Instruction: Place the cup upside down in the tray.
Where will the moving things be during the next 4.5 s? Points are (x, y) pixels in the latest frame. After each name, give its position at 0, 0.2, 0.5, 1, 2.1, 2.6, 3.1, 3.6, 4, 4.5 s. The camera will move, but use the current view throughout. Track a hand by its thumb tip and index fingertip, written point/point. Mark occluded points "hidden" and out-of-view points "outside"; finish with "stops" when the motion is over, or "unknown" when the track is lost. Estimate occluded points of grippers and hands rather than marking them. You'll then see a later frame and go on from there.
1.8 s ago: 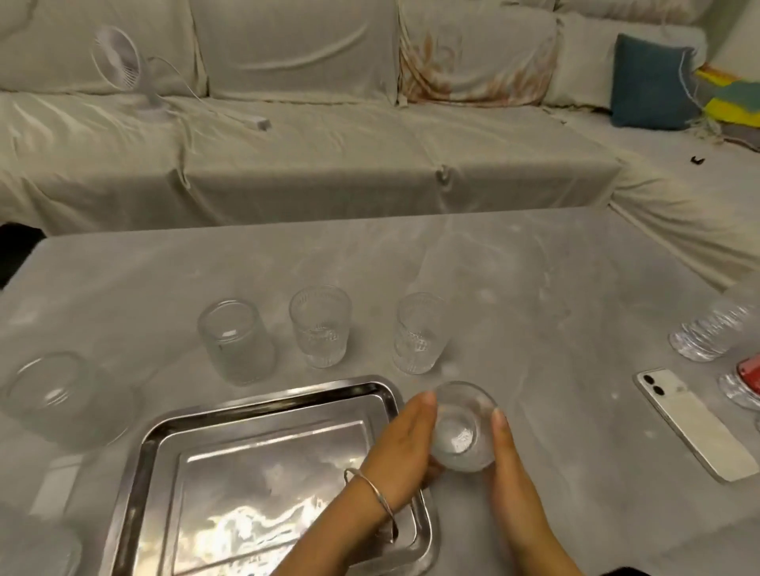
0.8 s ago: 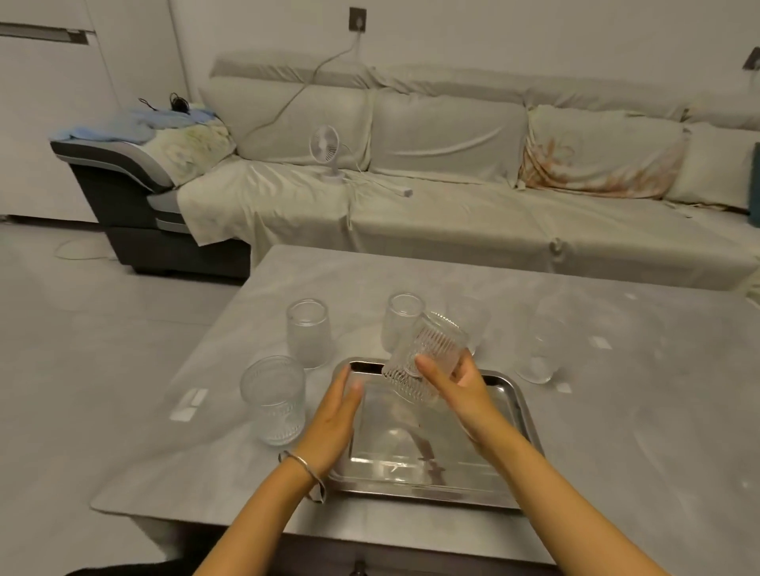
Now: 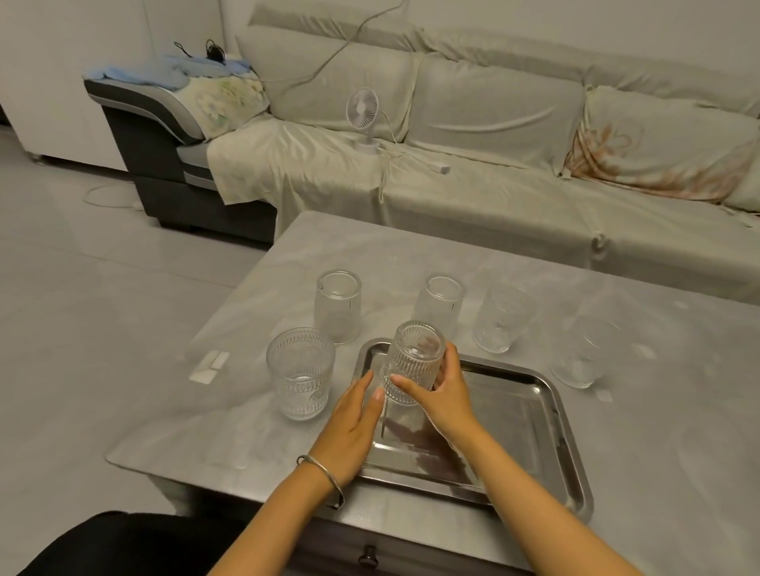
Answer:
ribbed clear glass cup: (300, 373) (300, 373) (300, 373) (307, 372) (515, 353) (476, 377) (473, 379) (468, 385) stops
ribbed clear glass cup: (337, 306) (337, 306) (337, 306) (337, 306) (337, 306) (337, 306) (337, 306) (338, 305) (365, 255) (544, 313)
left hand: (383, 389)/(376, 359) (382, 387)/(383, 362) (371, 348)/(371, 317) (342, 362)/(298, 301) (434, 342)/(405, 313) (434, 346)/(418, 319) (419, 319)/(395, 292) (357, 304)/(326, 271) (390, 250)/(358, 220) (576, 311)/(545, 256)
right hand: (390, 381)/(423, 336) (393, 377)/(424, 334) (424, 345)/(443, 302) (438, 353)/(444, 312) (510, 356)/(534, 306) (463, 374)/(487, 326) (458, 367)/(481, 316) (432, 332)/(438, 295) (438, 322)/(451, 275) (531, 339)/(541, 276)

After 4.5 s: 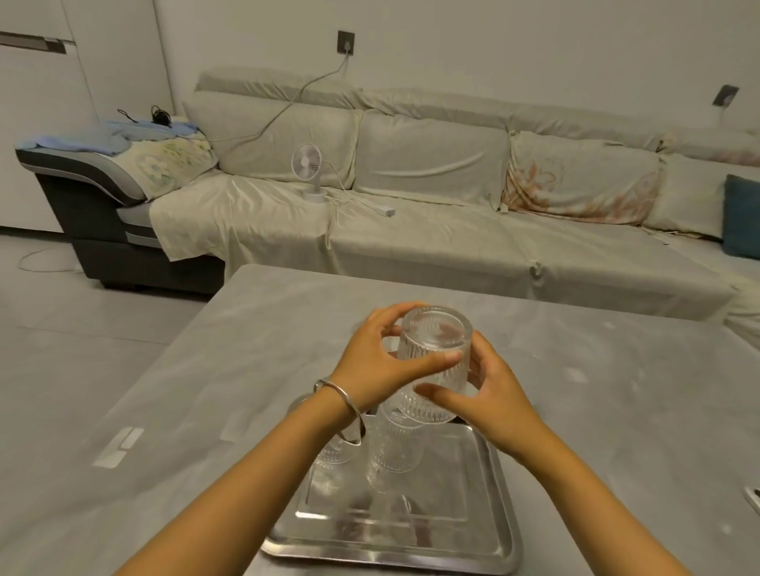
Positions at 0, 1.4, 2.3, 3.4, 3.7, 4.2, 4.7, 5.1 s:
ribbed clear glass cup: (397, 439) (398, 425) stops
ribbed clear glass cup: (432, 362) (460, 433) stops
ribbed clear glass cup: (512, 386) (512, 386) (512, 386) (339, 385) (334, 440) (325, 472) (332, 476) (327, 487)
left hand: (457, 358)/(434, 305) (416, 431)/(403, 373) (418, 432)/(403, 375) (316, 387)/(316, 346) (332, 467)/(325, 394) (332, 498)/(324, 418) (341, 507)/(331, 431) (324, 468)/(312, 411)
right hand: (419, 390)/(432, 324) (435, 448)/(472, 406) (489, 373)/(530, 344) (363, 407)/(355, 390) (349, 423)/(337, 414) (337, 446)/(323, 453) (344, 462)/(336, 465) (358, 452)/(349, 447)

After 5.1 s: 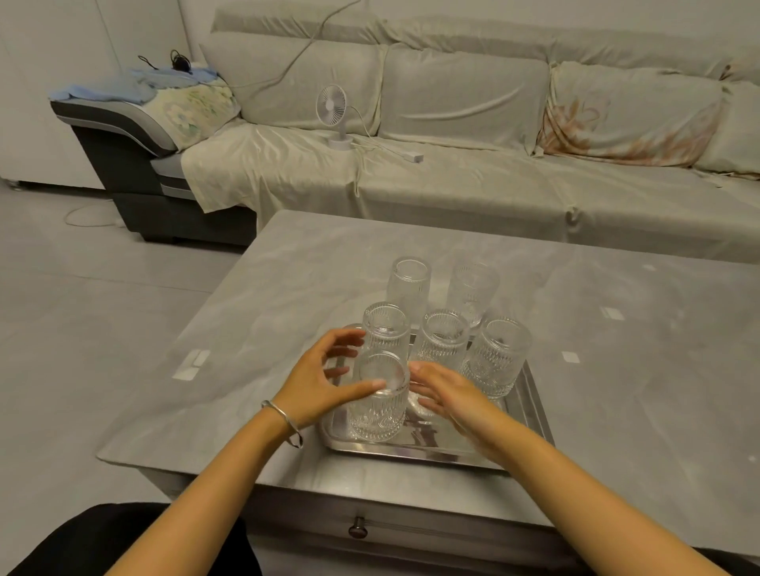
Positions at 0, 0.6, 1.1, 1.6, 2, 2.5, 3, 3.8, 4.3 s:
ribbed clear glass cup: (407, 287) (407, 287) (408, 272) (443, 253) (466, 338) (447, 394) (439, 399) stops
left hand: (379, 375)/(364, 330) (420, 273)/(400, 244) (424, 270)/(408, 242) (472, 265)/(450, 204) (494, 353)/(475, 284) (465, 403)/(449, 342) (461, 410)/(447, 348) (457, 290)/(454, 273) (488, 291)/(474, 255)
right hand: (408, 364)/(398, 363) (456, 259)/(461, 244) (453, 255)/(459, 241) (468, 233)/(450, 262) (499, 322)/(473, 336) (466, 371)/(453, 383) (456, 375)/(449, 387) (512, 295)/(501, 299) (506, 287)/(499, 294)

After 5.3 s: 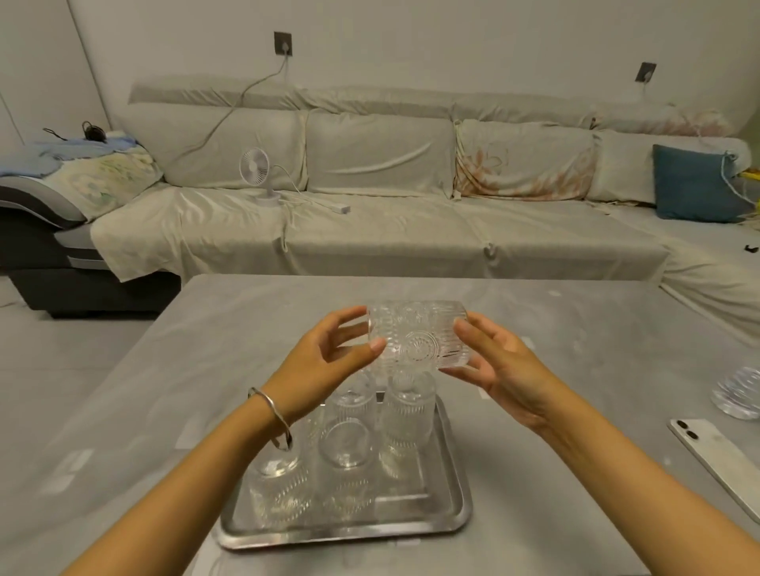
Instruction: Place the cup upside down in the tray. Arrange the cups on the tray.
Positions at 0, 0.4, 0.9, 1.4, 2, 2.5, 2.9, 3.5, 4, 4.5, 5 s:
ribbed clear glass cup: (292, 418) (292, 418) (292, 418) (292, 418) (292, 418) (289, 399) stops
ribbed clear glass cup: (408, 407) (408, 407) (408, 407) (408, 407) (408, 407) (408, 397) (405, 393) stops
ribbed clear glass cup: (417, 334) (443, 417) (425, 458) (416, 465) (416, 467) (417, 463) (415, 459) (414, 457) (412, 463) stops
left hand: (381, 347)/(374, 304) (368, 415)/(363, 375) (371, 433)/(363, 383) (373, 434)/(365, 384) (287, 512)/(249, 380) (299, 516)/(268, 393) (300, 510)/(269, 390) (298, 506)/(265, 388) (344, 498)/(345, 387) (350, 495)/(357, 392) (350, 495)/(358, 391)
right hand: (453, 333)/(436, 315) (458, 413)/(457, 361) (410, 464)/(416, 399) (397, 470)/(403, 406) (404, 502)/(444, 385) (401, 511)/(433, 392) (399, 505)/(427, 389) (392, 504)/(424, 388) (394, 496)/(400, 384) (399, 494)/(376, 402) (398, 493)/(378, 399)

